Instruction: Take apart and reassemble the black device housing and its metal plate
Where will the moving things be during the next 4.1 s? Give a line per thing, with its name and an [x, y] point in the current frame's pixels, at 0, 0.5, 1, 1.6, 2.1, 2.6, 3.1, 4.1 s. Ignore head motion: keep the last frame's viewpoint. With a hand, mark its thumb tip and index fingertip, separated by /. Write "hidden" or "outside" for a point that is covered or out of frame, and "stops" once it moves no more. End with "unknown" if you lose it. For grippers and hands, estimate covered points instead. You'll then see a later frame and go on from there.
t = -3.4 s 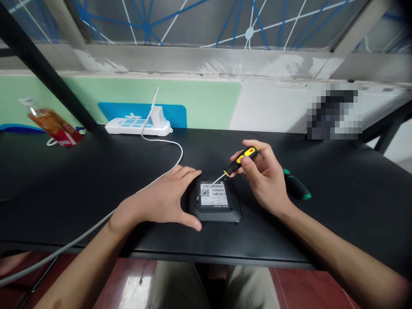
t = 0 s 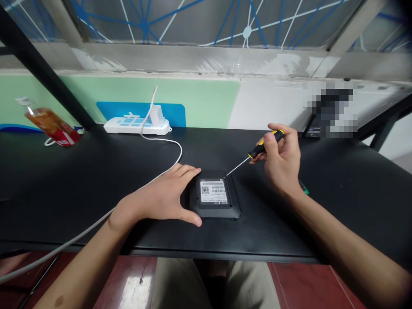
yellow and black screwdriver: [256, 152] [257, 151] [260, 159] [246, 168] [249, 165] [257, 183] stops
green and black screwdriver: [304, 188] [304, 188] [304, 188] [304, 188] [304, 188] [304, 188] [299, 183] [320, 186]
left hand: [203, 225]/[202, 171] [203, 225]/[201, 171] [203, 225]/[201, 171] [204, 223]/[203, 170] [206, 216]/[205, 167] [210, 213]/[205, 167] stops
right hand: [265, 133]/[268, 127] [266, 133]/[270, 124] [260, 136]/[258, 126] [235, 161]/[237, 158] [236, 161]/[237, 157] [285, 152]/[282, 145] [285, 180]/[292, 180] [309, 156]/[309, 139]

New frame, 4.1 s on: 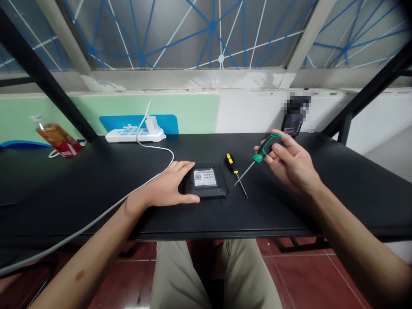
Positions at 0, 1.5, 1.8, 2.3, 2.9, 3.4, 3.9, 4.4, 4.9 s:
green and black screwdriver: [261, 154] [236, 159] [249, 161] [265, 188] [261, 162] [257, 159] [241, 147] [253, 155] [272, 167]
right hand: [271, 145]/[272, 133] [243, 166]/[243, 138] [260, 165]/[265, 141] [278, 194]/[280, 186] [274, 164]/[275, 155] [271, 161]/[272, 152] [252, 145]/[245, 138] [267, 155]/[265, 146] [281, 176]/[288, 170]

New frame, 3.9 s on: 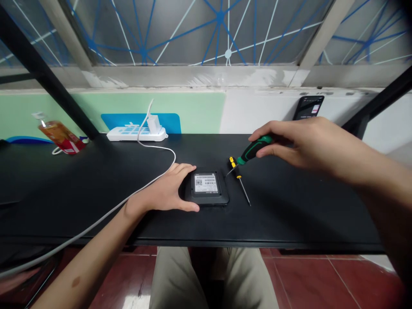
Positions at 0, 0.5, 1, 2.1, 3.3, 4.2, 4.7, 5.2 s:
green and black screwdriver: [247, 155] [259, 161] [278, 174] [273, 172] stops
right hand: [258, 151]/[251, 143] [275, 161]/[273, 151] [288, 184]/[296, 177] [275, 173]/[288, 177] [212, 165]/[217, 170] [206, 156]/[219, 170] stops

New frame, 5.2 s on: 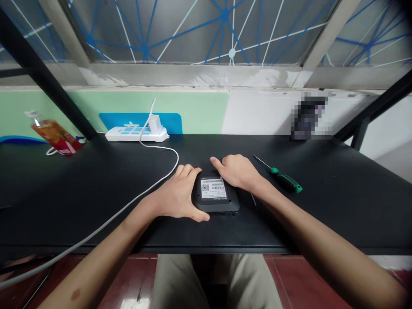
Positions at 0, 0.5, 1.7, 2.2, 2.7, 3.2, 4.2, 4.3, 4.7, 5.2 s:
left hand: [206, 220]/[204, 175] [207, 220]/[205, 171] [208, 213]/[205, 167] [209, 215]/[205, 169] [208, 216]/[205, 169] [209, 217]/[205, 169] [212, 218]/[210, 170] [212, 220]/[210, 172] [213, 216]/[208, 171] [211, 212]/[209, 173]
right hand: [211, 157]/[222, 174] [226, 207]/[217, 170] [229, 210]/[221, 163] [230, 212]/[222, 168] [231, 212]/[223, 166] [227, 215]/[219, 166] stops

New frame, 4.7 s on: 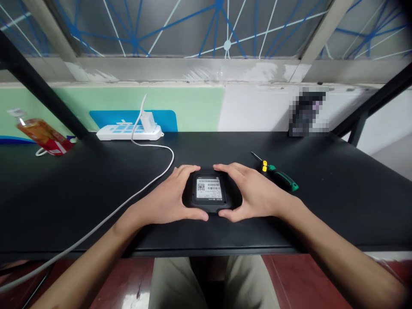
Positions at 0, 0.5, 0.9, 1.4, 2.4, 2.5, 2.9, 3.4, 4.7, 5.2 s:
black housing cover with label and metal plate: [209, 190] [209, 190] [209, 188] [208, 189] [208, 191] [209, 191] [210, 192] [211, 191] [220, 168] [217, 173]
black housing base with green circuit board: hidden hidden hidden hidden hidden hidden hidden hidden [191, 193] [167, 194]
left hand: [207, 216]/[202, 170] [205, 212]/[204, 172] [203, 209]/[199, 166] [203, 216]/[197, 166] [206, 221]/[199, 168] [206, 219]/[198, 168] [205, 220]/[200, 168] [206, 217]/[203, 170] [186, 216]/[182, 157] [155, 213]/[155, 159]
right hand: [221, 214]/[214, 167] [220, 214]/[214, 168] [219, 212]/[213, 166] [219, 216]/[214, 166] [219, 199]/[220, 167] [217, 185]/[220, 169] [215, 162]/[226, 176] [215, 174]/[217, 166] [228, 190]/[227, 147] [225, 195]/[225, 151]

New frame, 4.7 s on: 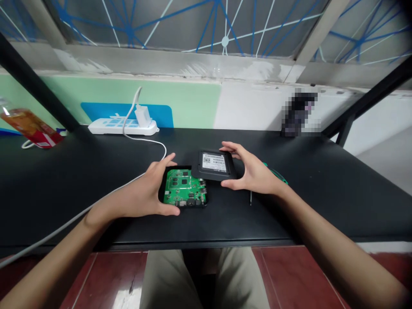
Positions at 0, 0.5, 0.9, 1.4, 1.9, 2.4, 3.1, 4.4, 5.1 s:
black housing cover with label and metal plate: [214, 164] [211, 169] [210, 168] [211, 166] [212, 167] [209, 154] [207, 156] [210, 157] [209, 160]
black housing base with green circuit board: [185, 187] [160, 187] [163, 192] stops
left hand: [180, 210]/[176, 152] [148, 207]/[150, 153] [159, 152]/[159, 122] [206, 192]/[217, 153] [210, 191]/[221, 148] [217, 184]/[216, 122] [208, 177]/[205, 133] [200, 171]/[199, 137] [198, 180]/[203, 140]
right hand: [221, 185]/[222, 143] [219, 190]/[219, 147] [217, 191]/[218, 148] [217, 191]/[219, 144] [215, 194]/[219, 141] [209, 192]/[219, 131] [213, 184]/[221, 133] [216, 178]/[226, 131] [216, 183]/[226, 132]

